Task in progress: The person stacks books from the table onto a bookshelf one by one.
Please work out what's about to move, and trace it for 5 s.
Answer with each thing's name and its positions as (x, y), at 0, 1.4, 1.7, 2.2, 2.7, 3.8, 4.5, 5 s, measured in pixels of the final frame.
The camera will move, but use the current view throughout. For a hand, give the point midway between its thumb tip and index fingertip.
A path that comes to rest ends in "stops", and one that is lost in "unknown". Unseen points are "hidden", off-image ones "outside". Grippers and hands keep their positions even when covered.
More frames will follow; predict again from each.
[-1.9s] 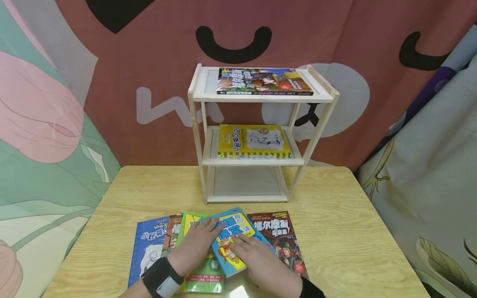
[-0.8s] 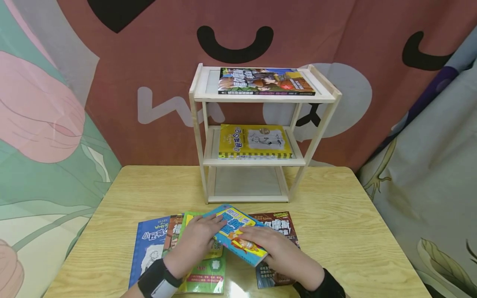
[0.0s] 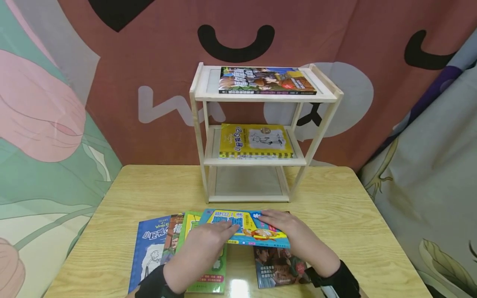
light blue book with yellow title panel: (245, 228) (248, 221) (252, 215) (255, 200) (258, 170) (254, 152) (254, 149) (253, 141)
left hand: (233, 232) (239, 228) (236, 221) (237, 205) (241, 178) (241, 157) (247, 163) (244, 153)
right hand: (264, 231) (276, 225) (280, 219) (286, 203) (288, 176) (277, 154) (272, 163) (270, 154)

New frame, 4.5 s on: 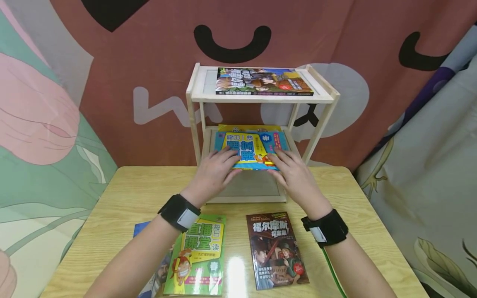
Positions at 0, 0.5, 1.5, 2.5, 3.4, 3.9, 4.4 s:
light blue book with yellow title panel: (251, 150) (250, 142) (249, 137) stops
left hand: (244, 164) (241, 154) unknown
right hand: (270, 164) (267, 155) (266, 149) (268, 150) (269, 188) (260, 237) (256, 262)

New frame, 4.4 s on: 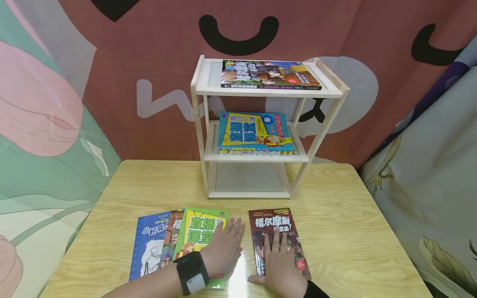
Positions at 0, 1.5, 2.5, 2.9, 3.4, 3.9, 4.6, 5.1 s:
dark red Sherlock Holmes book: (278, 244) (271, 241) (269, 239) (269, 240) (267, 238) (263, 224) (265, 187) (271, 150)
left hand: (246, 239) (255, 249) (263, 247) (261, 247) (255, 240) (248, 224) (255, 190) (251, 158)
right hand: (259, 258) (270, 266) (289, 246) (290, 243) (286, 241) (290, 229) (294, 193) (302, 152)

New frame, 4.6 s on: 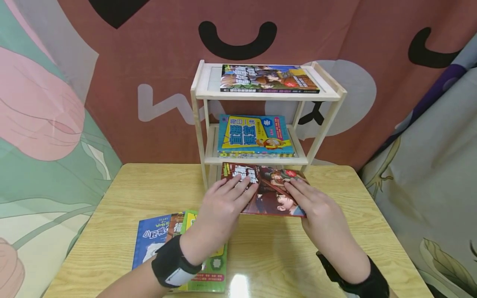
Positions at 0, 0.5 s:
dark red Sherlock Holmes book: (265, 190) (268, 152)
left hand: (254, 192) (250, 160)
right hand: (293, 195) (300, 154)

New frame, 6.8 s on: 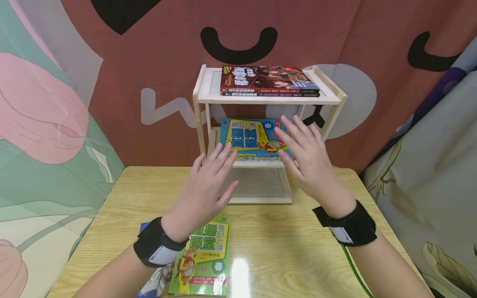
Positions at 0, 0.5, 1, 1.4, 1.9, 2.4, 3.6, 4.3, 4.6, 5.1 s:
green book with yellow title panel: (201, 253) (201, 253) (201, 253) (201, 253) (202, 250) (204, 251) (216, 242) (218, 242) (221, 241) (223, 236)
left hand: (239, 169) (222, 215) (200, 238) (196, 247) (197, 251) (194, 252) (199, 241) (201, 234) stops
right hand: (280, 141) (255, 195) (223, 236) (201, 263) (199, 278) (202, 279) (223, 252) (228, 246) (230, 246) (240, 238)

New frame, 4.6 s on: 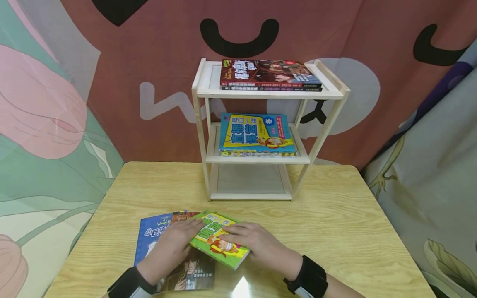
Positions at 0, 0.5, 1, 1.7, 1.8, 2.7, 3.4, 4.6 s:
green book with yellow title panel: (221, 238) (222, 232) (228, 226) (239, 223) (239, 223) (253, 201) (257, 175) (265, 138)
left hand: (203, 230) (204, 229) (213, 225) (224, 226) (224, 226) (238, 204) (240, 177) (247, 141)
right hand: (230, 243) (240, 235) (250, 234) (267, 225) (269, 225) (280, 202) (289, 179) (287, 143)

